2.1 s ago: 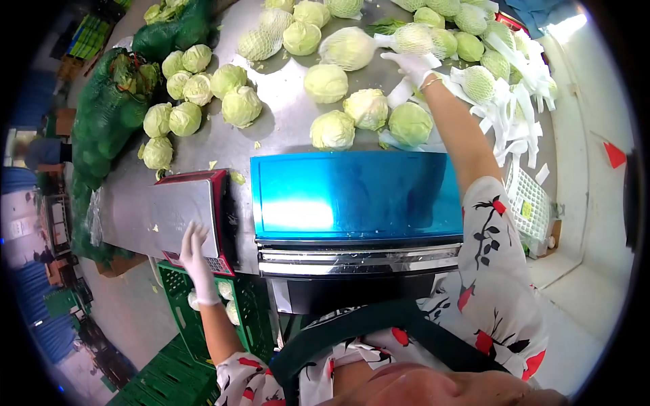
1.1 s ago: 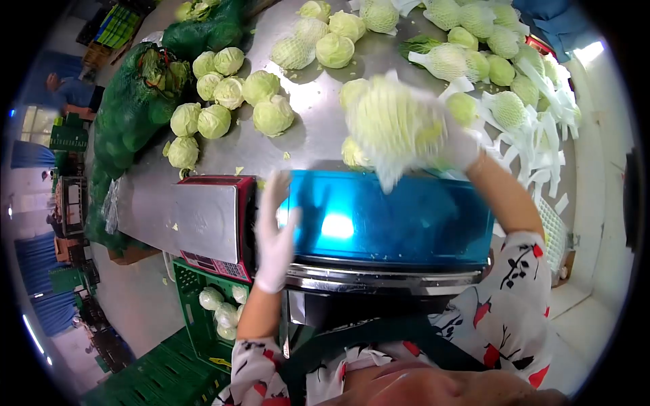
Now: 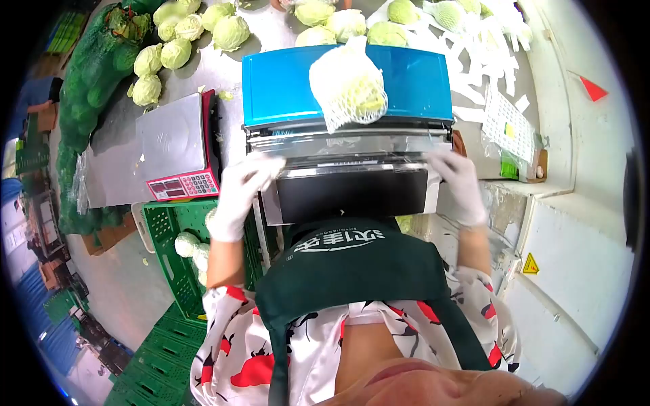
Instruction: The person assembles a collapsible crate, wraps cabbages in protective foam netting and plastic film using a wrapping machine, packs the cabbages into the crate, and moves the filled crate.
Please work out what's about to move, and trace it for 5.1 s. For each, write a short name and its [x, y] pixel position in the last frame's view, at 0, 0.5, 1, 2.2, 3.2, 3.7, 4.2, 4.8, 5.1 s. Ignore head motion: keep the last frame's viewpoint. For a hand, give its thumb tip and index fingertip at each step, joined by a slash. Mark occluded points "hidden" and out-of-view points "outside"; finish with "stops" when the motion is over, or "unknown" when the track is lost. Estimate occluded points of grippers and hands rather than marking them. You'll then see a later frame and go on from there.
large cabbage in white foam net: [348, 86] [349, 70] [367, 211] [365, 234] hidden hidden hidden [176, 218] [176, 218]
pair of cabbages in one foam net: outside outside outside outside outside hidden hidden [350, 74] [360, 95]
clear plastic wrapping film: [350, 150] [347, 108] [342, 183] hidden hidden hidden hidden hidden hidden
left hand: [273, 171]/[279, 163] [346, 105]/[322, 44] [352, 194]/[360, 206] [325, 204]/[320, 175] [145, 183]/[132, 184] unknown
right hand: [433, 164]/[426, 157] [364, 105]/[361, 49] [387, 198]/[374, 214] [347, 226]/[330, 220] outside unknown

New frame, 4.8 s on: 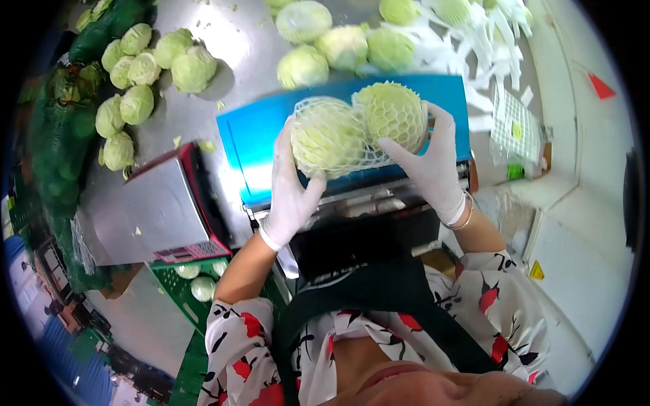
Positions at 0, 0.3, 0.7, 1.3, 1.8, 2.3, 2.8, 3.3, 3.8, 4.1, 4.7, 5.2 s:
pair of cabbages in one foam net: [359, 128] [375, 156] [358, 149] [358, 149] [358, 149] [358, 149] [358, 149] [358, 149] [357, 137] [361, 146] [376, 250] [373, 246]
clear plastic wrapping film: hidden hidden [360, 216] [382, 227] [379, 209] [378, 200] [382, 204] [406, 265] [367, 182] [368, 191] [371, 228] hidden
left hand: [318, 170]/[288, 116] [325, 188]/[309, 138] [287, 233]/[247, 222] [285, 257]/[288, 241] [294, 240]/[293, 226] [296, 217]/[295, 212] [307, 216]/[310, 211] [295, 295]/[300, 291] [337, 185]/[299, 119] [326, 163]/[310, 135] [336, 248]/[350, 246] [324, 275]/[324, 263]
right hand: [381, 143]/[426, 102] [422, 163]/[439, 140] [434, 191]/[458, 176] [473, 217]/[472, 205] [453, 190]/[455, 180] [450, 179]/[449, 175] [443, 186]/[447, 185] [503, 247]/[499, 244] [402, 168]/[416, 98] [421, 159]/[412, 124] [416, 233]/[394, 242] [432, 250]/[425, 255]

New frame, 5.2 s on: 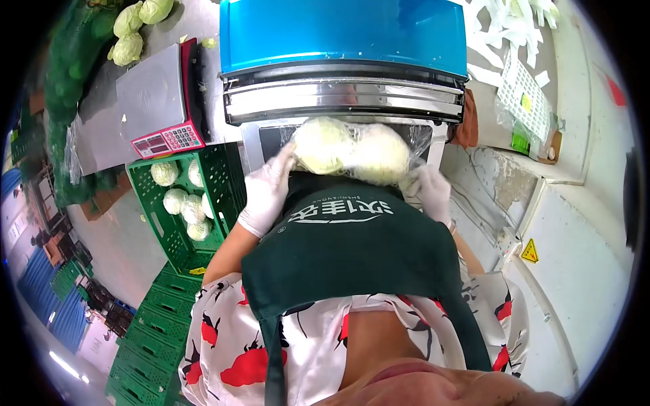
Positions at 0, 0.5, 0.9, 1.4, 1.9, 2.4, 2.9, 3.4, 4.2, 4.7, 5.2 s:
pair of cabbages in one foam net: [351, 149] [345, 184] [320, 203] [196, 197] [213, 266] hidden hidden hidden [223, 262] stops
pale cabbage in foam net with long tail: hidden hidden hidden hidden outside outside outside [142, 30] [115, 91] [127, 106] [135, 182]
cabbage in white foam net: hidden hidden hidden hidden outside outside outside outside outside outside [129, 102]
left hand: [287, 160]/[289, 143] [298, 181]/[307, 180] [268, 158]/[291, 132] [171, 233]/[184, 199] [204, 265]/[211, 262] [132, 108]/[128, 102] outside [122, 29]/[141, 22] [118, 97]/[89, 109] [124, 101]/[111, 104] [118, 205]/[124, 171]
right hand: [418, 169]/[410, 176] [362, 193]/[363, 188] [332, 169]/[325, 173] [203, 223]/[194, 177] [201, 224]/[196, 195] outside outside outside outside outside [120, 128]/[102, 90]

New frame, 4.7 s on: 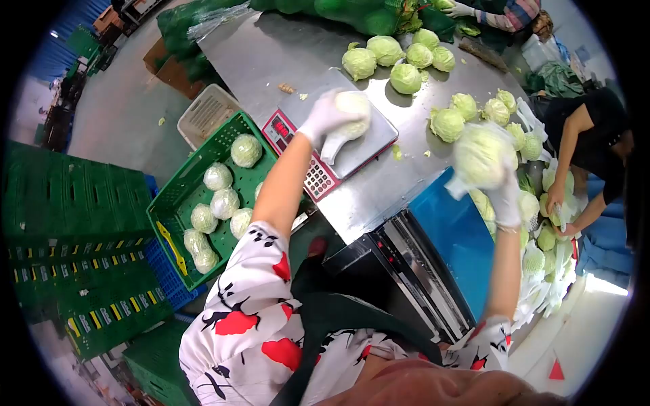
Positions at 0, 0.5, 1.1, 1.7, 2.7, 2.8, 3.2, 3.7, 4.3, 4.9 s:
pale cabbage in foam net with long tail: [347, 116] [292, 164] [479, 262] [483, 274] [483, 274] [483, 274] [483, 274] [483, 274] [483, 274] [487, 269]
cabbage in white foam net: [482, 155] [345, 111] [359, 121] stops
clear plastic wrapping film: hidden hidden hidden hidden [442, 296] [442, 296] [442, 296] [440, 293] [451, 306] [468, 288]
left hand: [359, 118]/[343, 91] [266, 154]/[293, 142] [481, 270]/[488, 238] [419, 261]/[434, 247] [415, 251]/[425, 248] [416, 252]/[426, 249] [416, 249]/[423, 247] [422, 251]/[423, 246] [439, 269]/[433, 275] [468, 281]/[497, 248]
right hand: [489, 166]/[487, 150] [341, 129]/[373, 94] [488, 270]/[490, 259] [458, 315]/[462, 310] [463, 328]/[470, 322] [462, 327]/[469, 321] [464, 330]/[470, 323] [461, 326]/[465, 320] [467, 333]/[467, 331] [474, 294]/[510, 266]

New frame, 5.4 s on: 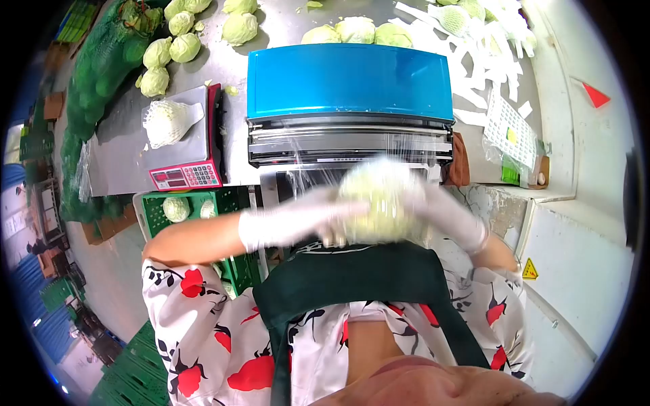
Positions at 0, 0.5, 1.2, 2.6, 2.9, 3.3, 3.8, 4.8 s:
large cabbage in white foam net: [177, 208] [177, 208] [177, 208] [177, 208] [177, 208] [177, 208] [177, 208] [204, 395]
pair of cabbages in one foam net: [229, 296] [229, 296] [229, 296] [229, 296] [229, 296] [229, 296] [229, 296] outside
pale cabbage in foam net with long tail: [381, 201] [358, 196] [353, 219] [252, 282] [225, 284] [227, 279] [227, 279] outside
green crate with yellow handles: [193, 223] [193, 223] [193, 223] [193, 223] [193, 223] [193, 223] [213, 246] [251, 400]
clear plastic wrapping film: [355, 162] [345, 146] hidden hidden hidden hidden hidden hidden
left hand: [366, 196]/[364, 204] [336, 185]/[347, 195] [313, 226]/[320, 225] [227, 303]/[221, 300] [208, 315]/[204, 305] [220, 327]/[216, 332] [218, 321]/[222, 321] outside
right hand: [396, 189]/[385, 171] [376, 182]/[359, 183] [383, 227]/[383, 232] [230, 320]/[211, 294] [214, 313]/[204, 288] [173, 241]/[156, 232] [168, 218]/[153, 209] outside/[193, 404]

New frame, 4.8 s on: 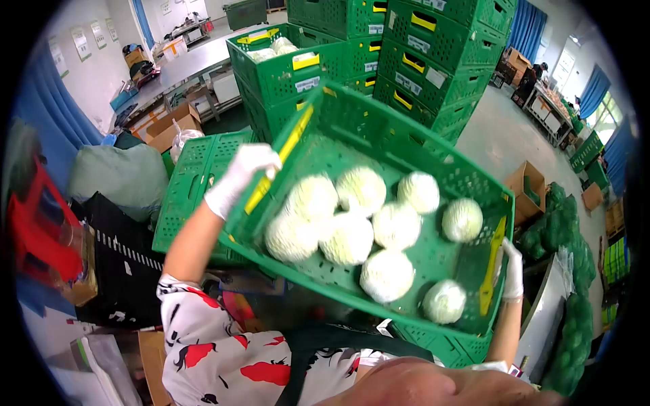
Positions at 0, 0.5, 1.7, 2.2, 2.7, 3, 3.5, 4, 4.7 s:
large cabbage in white foam net: [462, 219] [408, 67] [332, 29] [283, 27] [314, 29] [310, 32] hidden hidden hidden
pair of cabbages in one foam net: [302, 217] [235, 60] [227, 42] [225, 33] [258, 23] [254, 25] hidden hidden hidden
pale cabbage in foam net with long tail: [345, 239] [279, 67] [242, 44] hidden hidden hidden hidden hidden hidden
green crate with yellow handles: [371, 213] [311, 56] [277, 39] [260, 40] [290, 45] [288, 44] [291, 34] [314, 20] hidden
left hand: [275, 159]/[276, 170] [196, 13]/[201, 18] [203, 60]/[213, 53] [205, 49]/[218, 42] [226, 37]/[236, 38] [221, 54]/[230, 57] [228, 70]/[232, 74] [285, 80]/[288, 78] [435, 283]/[436, 282]
right hand: [509, 240]/[500, 240] [456, 28]/[454, 39] outside outside outside outside/[324, 5] [305, 19]/[308, 15] [364, 237]/[363, 248] [394, 311]/[388, 316]

